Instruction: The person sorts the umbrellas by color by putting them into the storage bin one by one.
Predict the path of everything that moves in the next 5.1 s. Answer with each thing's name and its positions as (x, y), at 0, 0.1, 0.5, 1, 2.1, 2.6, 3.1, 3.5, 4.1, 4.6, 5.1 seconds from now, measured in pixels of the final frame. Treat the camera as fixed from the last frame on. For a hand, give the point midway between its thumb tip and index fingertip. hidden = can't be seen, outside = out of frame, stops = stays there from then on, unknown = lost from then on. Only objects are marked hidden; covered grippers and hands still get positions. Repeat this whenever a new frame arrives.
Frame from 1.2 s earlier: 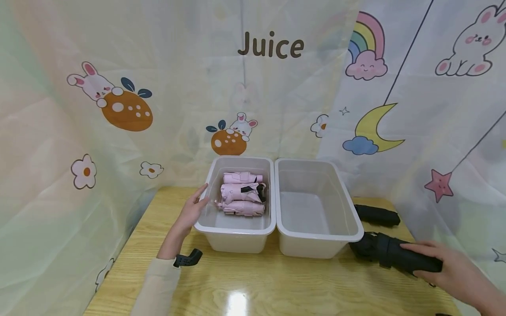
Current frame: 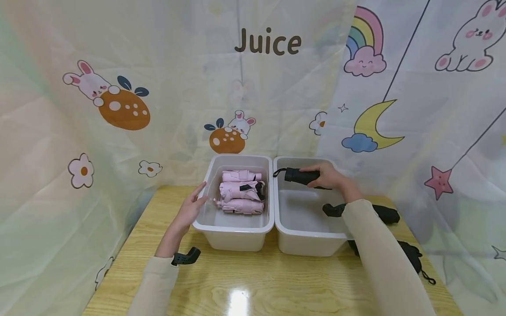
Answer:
compact black folded umbrella: (306, 177) (304, 178) (297, 181) (294, 188) (297, 197) stops
bulky black folded umbrella: (400, 256) (400, 256) (400, 256) (400, 256) (400, 256) (400, 256) (400, 256) (400, 256) (384, 257) (384, 253) (390, 244)
right hand: (306, 179) (304, 179) (300, 184) (296, 191) (296, 187) (317, 165) (363, 198) (382, 236) (378, 250) (376, 248) (388, 239)

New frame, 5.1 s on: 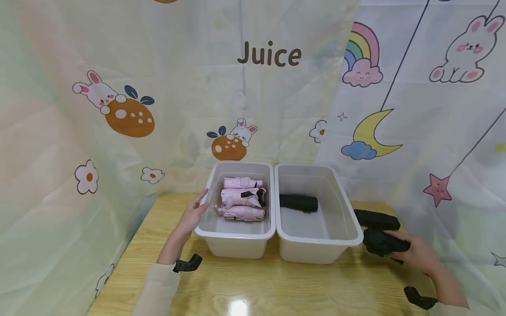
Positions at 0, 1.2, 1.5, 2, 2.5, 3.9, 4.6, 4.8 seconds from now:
bulky black folded umbrella: (389, 245) (306, 186) (302, 191) (302, 202) (299, 210) (300, 213) stops
right hand: (388, 245) (304, 186) (299, 191) (299, 203) (296, 211) (297, 213) (314, 183) (325, 179)

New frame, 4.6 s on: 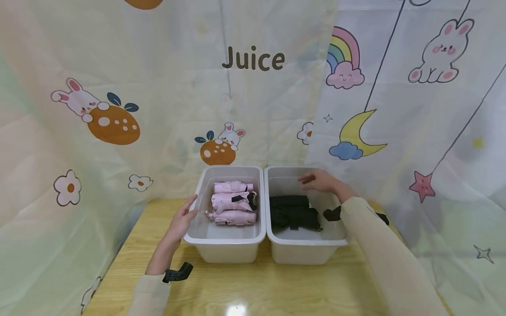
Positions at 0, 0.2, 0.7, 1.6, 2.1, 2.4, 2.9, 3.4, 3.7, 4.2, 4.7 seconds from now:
slim black folded umbrella: (381, 219) (381, 219) (381, 219) (362, 219) (360, 217) (362, 215) (367, 190) (331, 176) (308, 178) (295, 190) (291, 197)
right hand: (303, 185) (314, 181) (353, 200) (361, 222) (359, 220) (361, 217) (366, 191) (331, 176) (308, 179) (296, 191) (293, 199)

